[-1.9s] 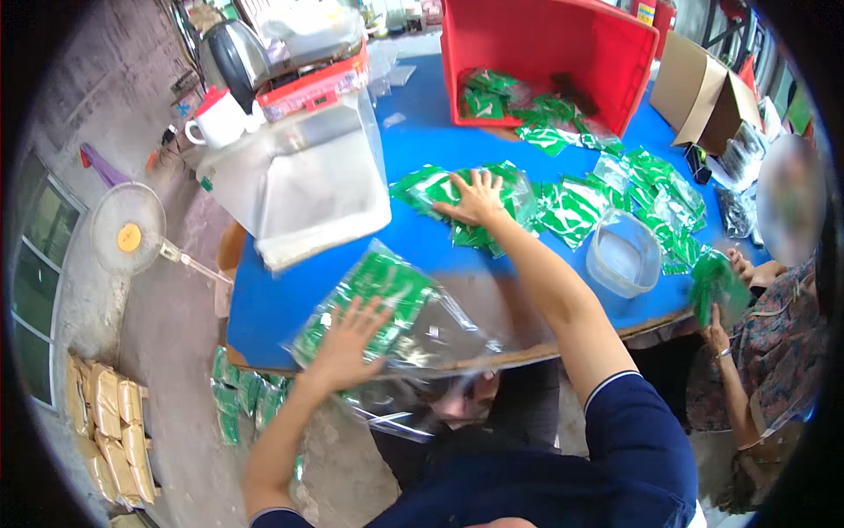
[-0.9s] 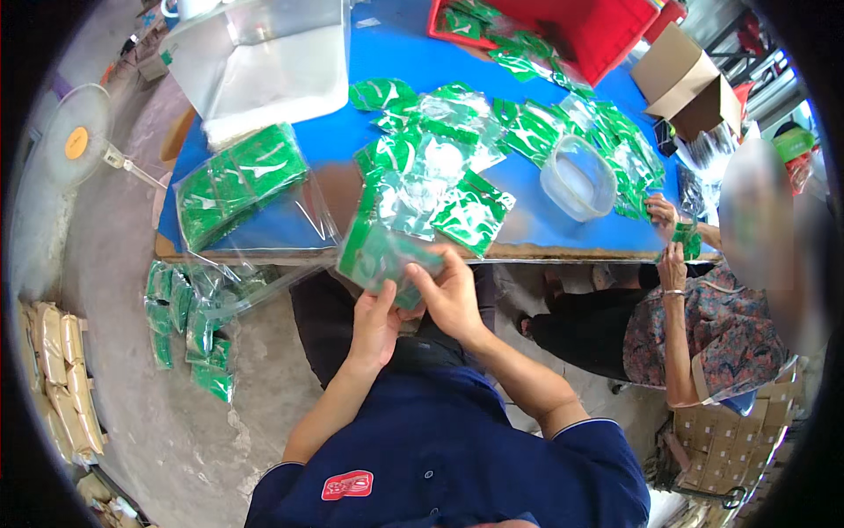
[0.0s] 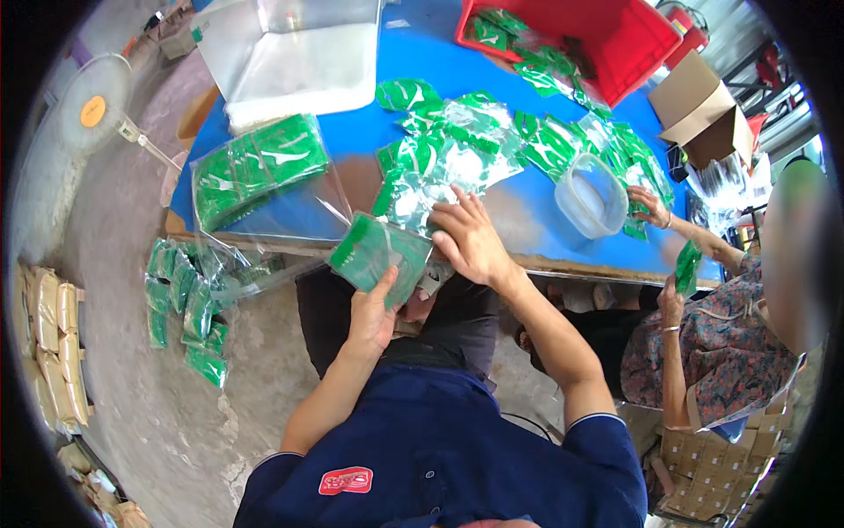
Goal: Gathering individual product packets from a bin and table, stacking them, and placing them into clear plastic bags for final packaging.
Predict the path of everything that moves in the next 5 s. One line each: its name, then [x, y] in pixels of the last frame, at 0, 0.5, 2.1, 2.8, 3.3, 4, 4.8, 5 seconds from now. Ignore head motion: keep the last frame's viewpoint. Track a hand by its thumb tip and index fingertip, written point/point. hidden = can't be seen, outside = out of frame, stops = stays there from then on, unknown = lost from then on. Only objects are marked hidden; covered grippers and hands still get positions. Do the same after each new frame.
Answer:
stack of green packets: [380, 260] [384, 265] [352, 286] [358, 278] [368, 263] [378, 265] [348, 283] [341, 288]
left hand: [395, 271]/[392, 259] [392, 277]/[391, 260] [360, 307]/[375, 273] [358, 305]/[357, 278] [368, 289]/[368, 264] [381, 289]/[382, 267] [356, 312]/[354, 282] [349, 324]/[340, 288]
right hand: [437, 239]/[437, 217] [424, 257]/[426, 242] [432, 266]/[429, 245] [429, 268]/[426, 248] [433, 151]/[434, 129] [463, 125]/[480, 105] [388, 256]/[398, 194] [409, 268]/[402, 239]

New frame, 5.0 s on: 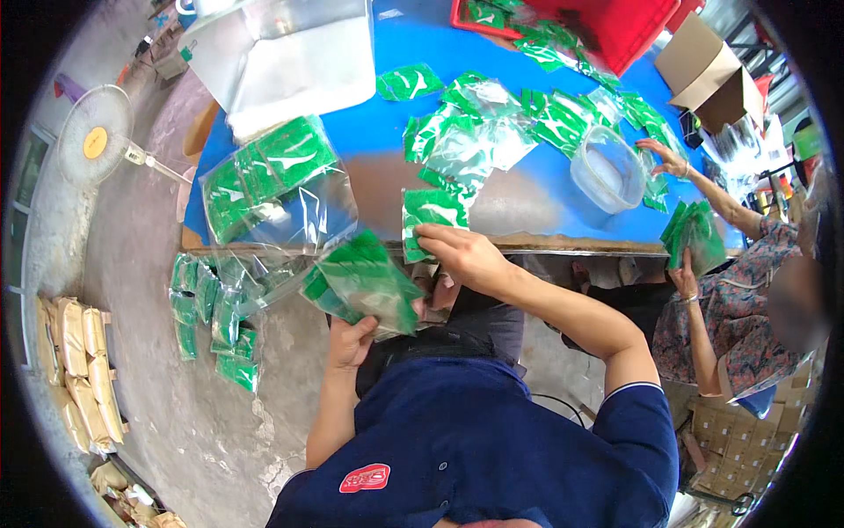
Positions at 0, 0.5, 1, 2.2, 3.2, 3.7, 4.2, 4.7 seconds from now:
stack of green packets: [363, 284] [377, 277] [380, 268] [382, 268] [384, 253] [384, 266] [397, 259] [406, 269]
green product packet: hidden hidden hidden hidden [461, 119] [461, 119] [443, 166] [468, 216]
left hand: [374, 319]/[362, 284] [379, 308]/[392, 275] [374, 289]/[382, 270] [379, 301]/[387, 273] [400, 279]/[389, 252] [382, 298]/[389, 272] [395, 282]/[400, 262] [376, 304]/[404, 277]
right hand: [429, 257]/[420, 229] [438, 198]/[443, 172] [432, 226]/[437, 171] [433, 224]/[437, 181] [400, 239]/[405, 245] [427, 227]/[426, 206] [428, 209]/[433, 176] [501, 216]/[487, 212]

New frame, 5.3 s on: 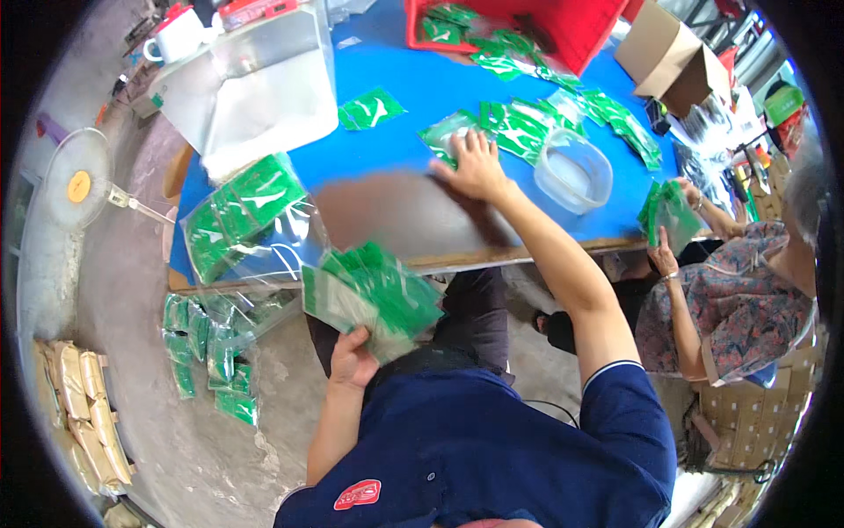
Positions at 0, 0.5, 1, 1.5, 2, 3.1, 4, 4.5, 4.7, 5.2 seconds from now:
stack of green packets: [372, 297] [366, 290] [364, 296] [372, 249] [369, 256] [392, 251] [345, 286] [354, 299] [374, 288] [334, 302]
green product packet: [451, 137] [448, 144] [450, 198] [425, 204] [453, 217] hidden hidden hidden hidden hidden
green product packet: hidden hidden hidden hidden hidden hidden [420, 169] [436, 227] [425, 233] [454, 303]
left hand: [364, 332]/[365, 299] [364, 317]/[369, 290] [364, 336]/[353, 288] [369, 273]/[383, 247] [348, 288]/[359, 253] [392, 265]/[406, 257] [342, 318]/[349, 293] [355, 349]/[373, 313] [361, 322]/[389, 297] [324, 331]/[343, 309]
right hand: [431, 173]/[449, 140] [438, 184]/[454, 145] [469, 209]/[464, 195] [446, 206]/[429, 201] [472, 192]/[467, 201] [432, 269]/[423, 259] [397, 157]/[431, 129] [451, 238]/[447, 232] [450, 236]/[435, 235] [475, 283]/[460, 284]

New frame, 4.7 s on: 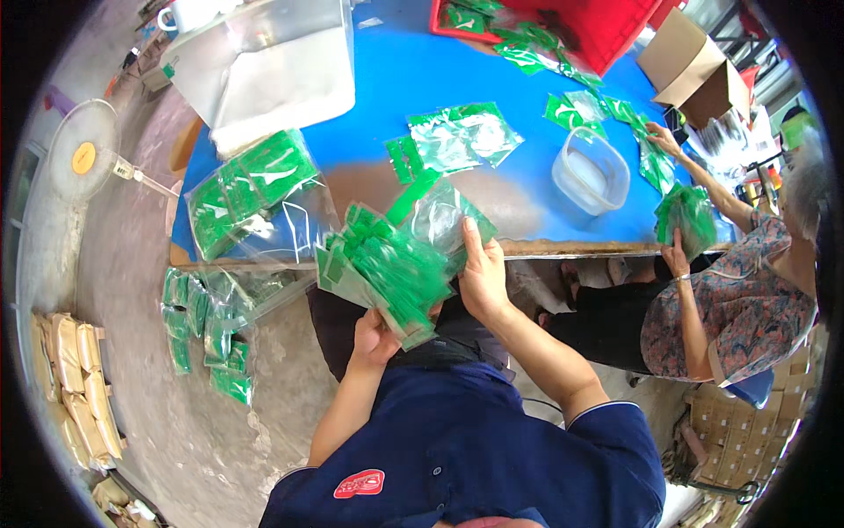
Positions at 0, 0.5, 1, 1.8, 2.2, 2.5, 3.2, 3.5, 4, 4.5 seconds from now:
stack of green packets: [385, 271] [344, 283] [379, 268] [370, 279] [393, 262] [384, 274] [374, 269] [365, 265] [389, 254] [383, 205]
green product packet: [442, 218] [466, 292] hidden hidden hidden hidden hidden hidden hidden hidden
green product packet: hidden hidden hidden [471, 121] [471, 121] [471, 121] [451, 180] [485, 171] [437, 208] hidden
left hand: [370, 304]/[400, 282] [331, 312]/[352, 290] [364, 297]/[379, 280] [361, 313]/[369, 285] [380, 300]/[393, 274] [372, 310]/[386, 279] [357, 318]/[368, 285] [343, 310]/[363, 290] [355, 303]/[375, 275] [406, 250]/[394, 211]
right hand: [468, 222]/[452, 220] [488, 274]/[473, 274] [486, 278]/[476, 277] [433, 245]/[433, 189] [443, 224]/[449, 225] [465, 210]/[470, 174] [444, 222]/[459, 181] [500, 178]/[495, 184] [454, 214]/[442, 226] [430, 230]/[437, 184]

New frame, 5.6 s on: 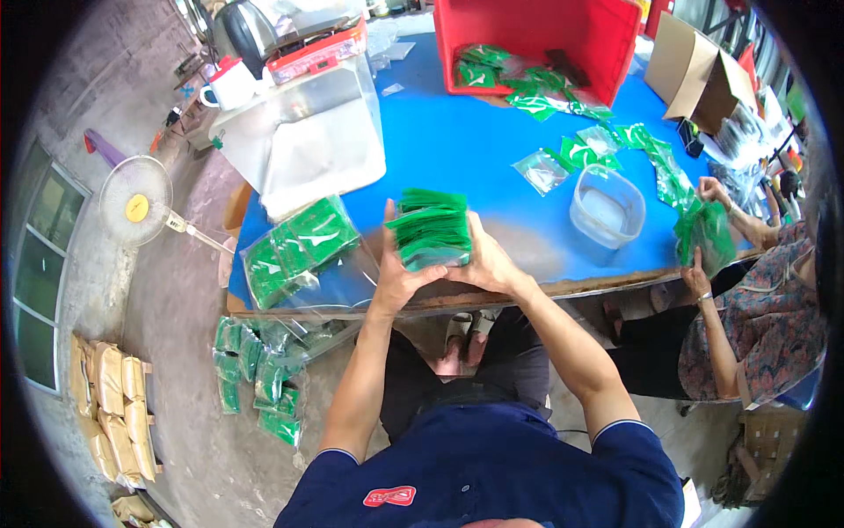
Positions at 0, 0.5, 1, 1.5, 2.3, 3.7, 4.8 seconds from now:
stack of green packets: [431, 230] [434, 237] [433, 238] [440, 245] stops
left hand: [448, 271]/[391, 201] [438, 266]/[393, 211] [411, 256]/[405, 244] [454, 228]/[456, 221] [435, 218]/[443, 221] [438, 219]/[450, 200] [440, 212]/[442, 211]
right hand: [442, 282]/[453, 210] [443, 285]/[462, 209] [442, 289]/[457, 215] [442, 287]/[458, 214] [433, 291]/[445, 225] [442, 286]/[455, 230] [445, 287]/[458, 224]

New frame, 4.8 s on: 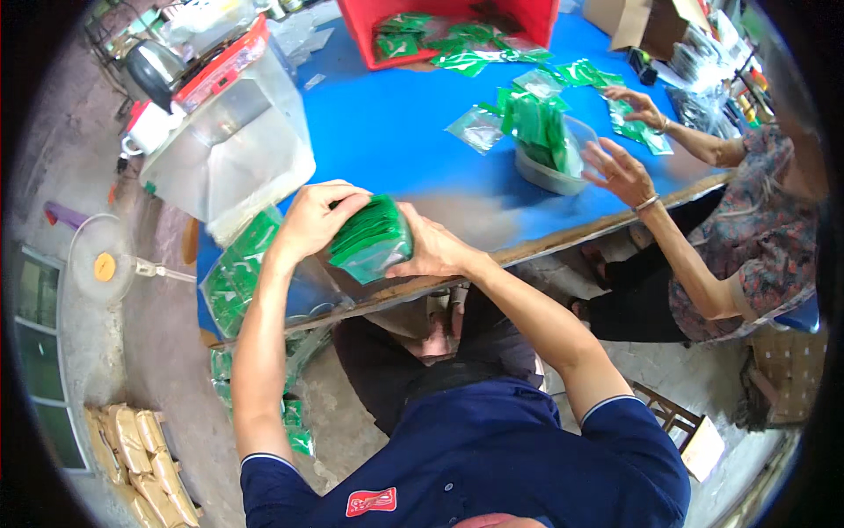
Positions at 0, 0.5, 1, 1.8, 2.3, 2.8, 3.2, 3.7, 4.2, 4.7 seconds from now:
stack of green packets: [371, 239] [350, 245] [378, 231] [364, 248] [376, 242] [392, 283] [418, 309] [412, 321] [428, 318] [380, 317]
left hand: [359, 200]/[363, 198] [346, 198]/[347, 196] [392, 274]/[333, 218] [381, 281]/[362, 250] [366, 298]/[358, 265] [389, 315]/[365, 273] [366, 318]/[342, 278] [374, 331]/[354, 291] [344, 336]/[300, 305] [256, 331]/[252, 306]
right hand: [387, 275]/[387, 206] [381, 279]/[376, 211] [394, 270]/[389, 207] [389, 307]/[399, 244] [382, 277]/[387, 232] [407, 305]/[433, 202] [404, 315]/[408, 273] [417, 348]/[408, 292] [426, 307]/[424, 281] [369, 305]/[367, 293]

